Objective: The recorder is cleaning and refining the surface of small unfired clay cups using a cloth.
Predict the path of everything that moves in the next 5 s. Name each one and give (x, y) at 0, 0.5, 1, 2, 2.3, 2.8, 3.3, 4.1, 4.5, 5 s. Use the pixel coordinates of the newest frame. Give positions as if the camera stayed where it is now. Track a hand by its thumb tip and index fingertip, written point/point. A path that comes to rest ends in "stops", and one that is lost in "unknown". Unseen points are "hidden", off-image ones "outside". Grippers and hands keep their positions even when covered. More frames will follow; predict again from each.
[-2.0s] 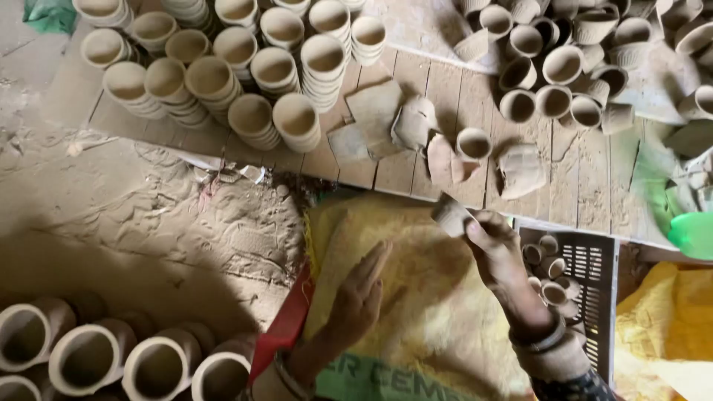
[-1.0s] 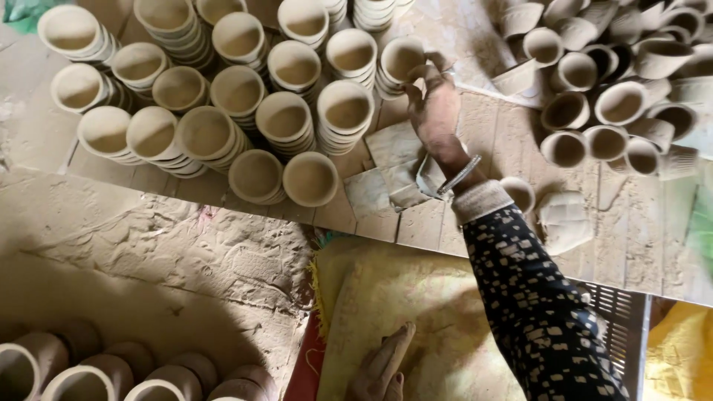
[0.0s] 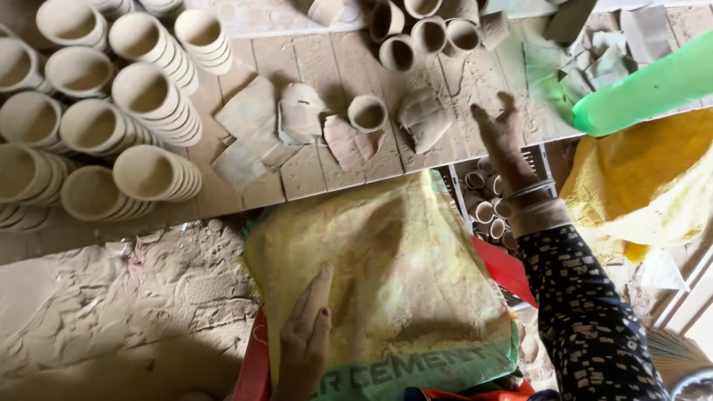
small unfired clay cup: (367, 114) (367, 111) (403, 146) (403, 245) (433, 258) (421, 263) (419, 297) outside (406, 373) (424, 377)
dusty piece of sanding cloth: (321, 295) (314, 289) (315, 285) (308, 288) (311, 297) (323, 319) (445, 384) outside outside outside
left hand: (323, 309)/(325, 271) (318, 300)/(318, 268) (320, 298)/(320, 268) (301, 291)/(303, 273) (302, 300)/(303, 279) (319, 324)/(301, 277) outside outside outside/(456, 364) outside
right hand: (472, 107)/(500, 90) (368, 133)/(365, 118) (427, 143)/(402, 124) (437, 215)/(405, 201) (447, 202)/(402, 231) (443, 225)/(401, 232) (410, 266)/(384, 263) outside/(395, 390) (388, 375)/(384, 341) (387, 373)/(378, 358)

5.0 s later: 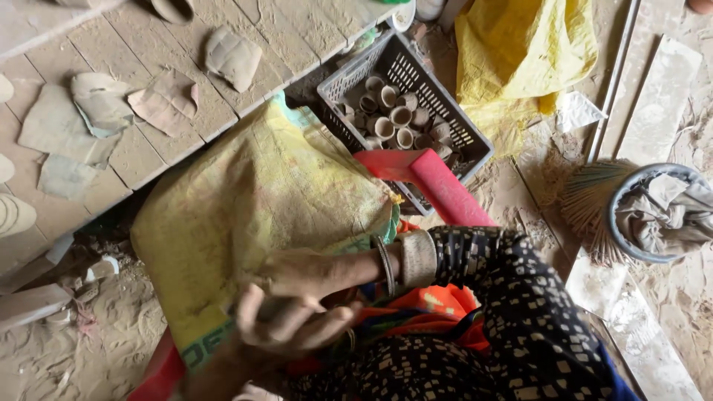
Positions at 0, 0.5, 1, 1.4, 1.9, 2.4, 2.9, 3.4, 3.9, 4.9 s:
small unfired clay cup: (252, 283) (258, 277) (252, 318) (251, 291) (242, 296) (235, 300) (237, 280) (250, 289) (264, 298) (266, 305)
dusty piece of sanding cloth: (267, 312) (241, 256) (239, 318) (231, 268) (226, 289) (186, 265) (214, 265) (240, 327) (241, 267) (211, 309)
left hand: (338, 306)/(345, 299) (246, 272)/(219, 222) (297, 332)/(306, 328) (241, 297)/(214, 270) (299, 310)/(315, 296) (289, 291)/(284, 254) (272, 301)/(265, 307) (319, 325)/(311, 312) (214, 264)/(220, 229) (282, 306)/(275, 289)
right hand: (249, 298)/(249, 291) (249, 309)/(249, 272) (239, 320)/(263, 307) (245, 303)/(246, 271) (262, 300)/(269, 291) (227, 294)/(263, 287) (226, 290)/(235, 261) (279, 297)/(296, 291) (254, 313)/(265, 268) (259, 299)/(260, 288)

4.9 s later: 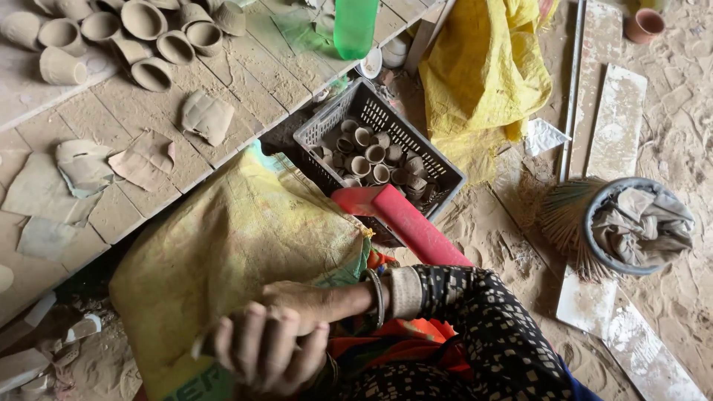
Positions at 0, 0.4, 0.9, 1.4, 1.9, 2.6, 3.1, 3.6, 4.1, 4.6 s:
small unfired clay cup: (263, 335) (264, 338) (270, 311) (265, 304) (273, 293) (283, 277) (281, 285) (279, 292) (282, 296) (283, 300)
dusty piece of sanding cloth: (212, 343) (256, 299) (211, 321) (254, 293) (265, 270) (277, 242) (253, 263) (247, 255) (260, 258) (265, 283)
left hand: (281, 337)/(273, 319) (247, 287)/(267, 263) (257, 356)/(230, 314) (287, 315)/(282, 303) (279, 274)/(266, 247) (276, 244)/(252, 220) (312, 277)/(319, 265) (256, 254)/(247, 228) (261, 261)/(256, 240) (322, 277)/(322, 256)
right hand: (258, 331)/(260, 320) (254, 355)/(264, 324) (273, 297)/(272, 296) (268, 303)/(271, 302) (271, 286)/(268, 282) (273, 266)/(279, 251) (274, 292)/(276, 283) (274, 289)/(271, 281) (272, 292)/(286, 284) (274, 290)/(283, 297)

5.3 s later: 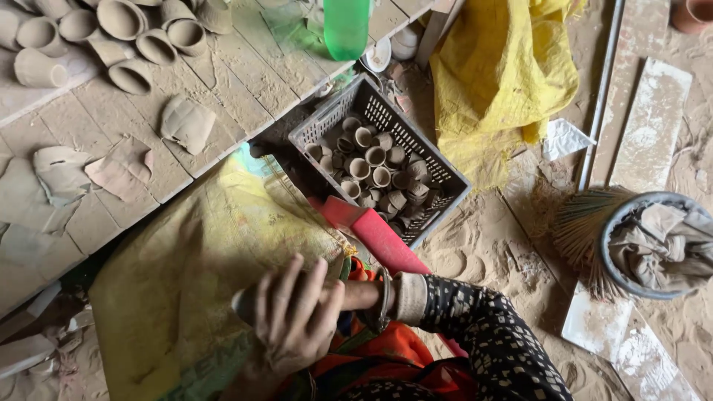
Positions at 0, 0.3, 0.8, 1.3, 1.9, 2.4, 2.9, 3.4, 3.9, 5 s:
small unfired clay cup: (271, 315) (271, 318) (268, 326) (265, 333) (289, 200) (263, 272) (321, 215) (311, 226) hidden hidden
dusty piece of sanding cloth: (251, 304) (240, 281) (250, 305) (265, 271) (167, 301) (243, 275) (218, 283) (264, 258) (267, 248) (281, 260)
left hand: (301, 285)/(292, 261) (239, 276)/(228, 253) (280, 288)/(283, 268) (242, 261)/(267, 237) (138, 308)/(139, 261) (201, 279)/(209, 239) (174, 298)/(184, 255) (273, 264)/(253, 234) (342, 255)/(300, 228) (293, 248)/(247, 214)
right hand: (257, 297)/(254, 286) (265, 319)/(260, 300) (256, 309)/(264, 290) (267, 344)/(265, 315) (274, 235)/(270, 206) (266, 290)/(254, 275) (319, 178)/(290, 214) (314, 192)/(291, 206) (314, 230)/(303, 206) (300, 226)/(291, 225)

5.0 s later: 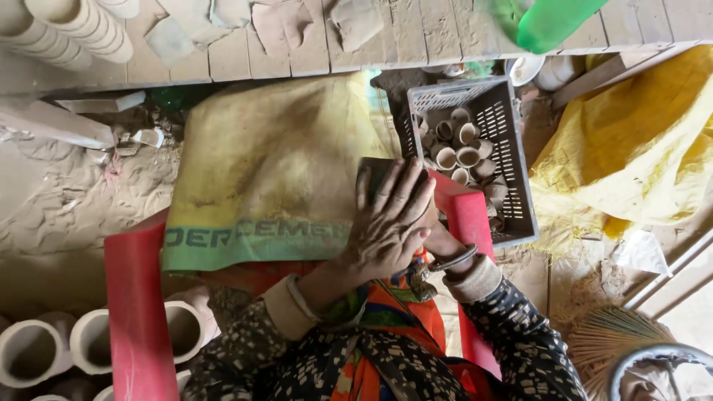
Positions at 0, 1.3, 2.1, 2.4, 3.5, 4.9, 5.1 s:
dusty piece of sanding cloth: (382, 182) (364, 149) (368, 169) (355, 170) (337, 145) (365, 155) (360, 144)
left hand: (399, 179)/(384, 123) (404, 193)/(411, 155) (367, 195)/(368, 147) (394, 196)/(401, 159) (325, 157)/(342, 119) (403, 201)/(411, 162) (382, 172)/(391, 140)
right hand: (394, 168)/(381, 162) (406, 173)/(404, 161) (423, 148)/(390, 155) (398, 161)/(398, 151) (418, 155)/(391, 159) (388, 181)/(389, 164) (387, 187)/(391, 163)

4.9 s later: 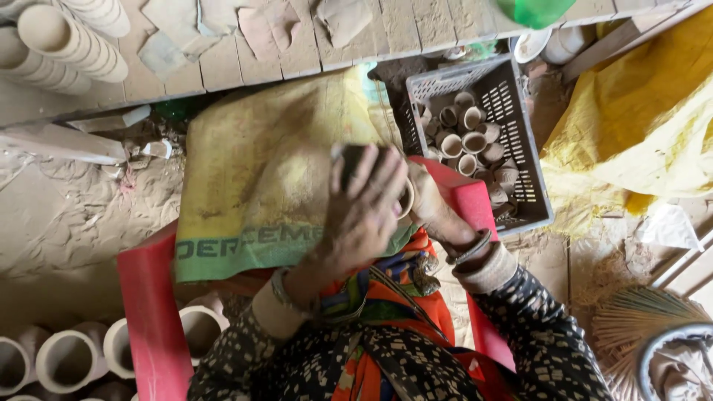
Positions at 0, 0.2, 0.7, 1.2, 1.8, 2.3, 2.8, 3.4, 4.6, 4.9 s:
small unfired clay cup: (403, 196) (395, 192) (405, 196) (383, 174) (403, 192) (406, 193) (396, 198) (385, 202) (368, 178) (369, 177)
dusty piece of sanding cloth: (359, 167) (353, 157) (329, 166) (347, 168) (359, 190) (346, 188) (362, 195) (363, 165) (344, 196) (359, 186)
left hand: (400, 209)/(404, 170) (377, 182)/(383, 151) (322, 187)/(327, 137) (342, 196)/(348, 151) (349, 221)/(361, 173) (378, 230)/(376, 186) (410, 227)/(400, 182) (366, 175)/(377, 161) (339, 181)/(347, 152) (343, 183)/(360, 152)
right hand: (388, 190)/(388, 172) (387, 195)/(389, 172) (412, 162)/(382, 180) (426, 154)/(390, 151) (432, 155)/(394, 164) (423, 170)/(395, 161) (411, 165)/(403, 159) (399, 174)/(392, 166) (354, 213)/(382, 141) (356, 211)/(377, 149)

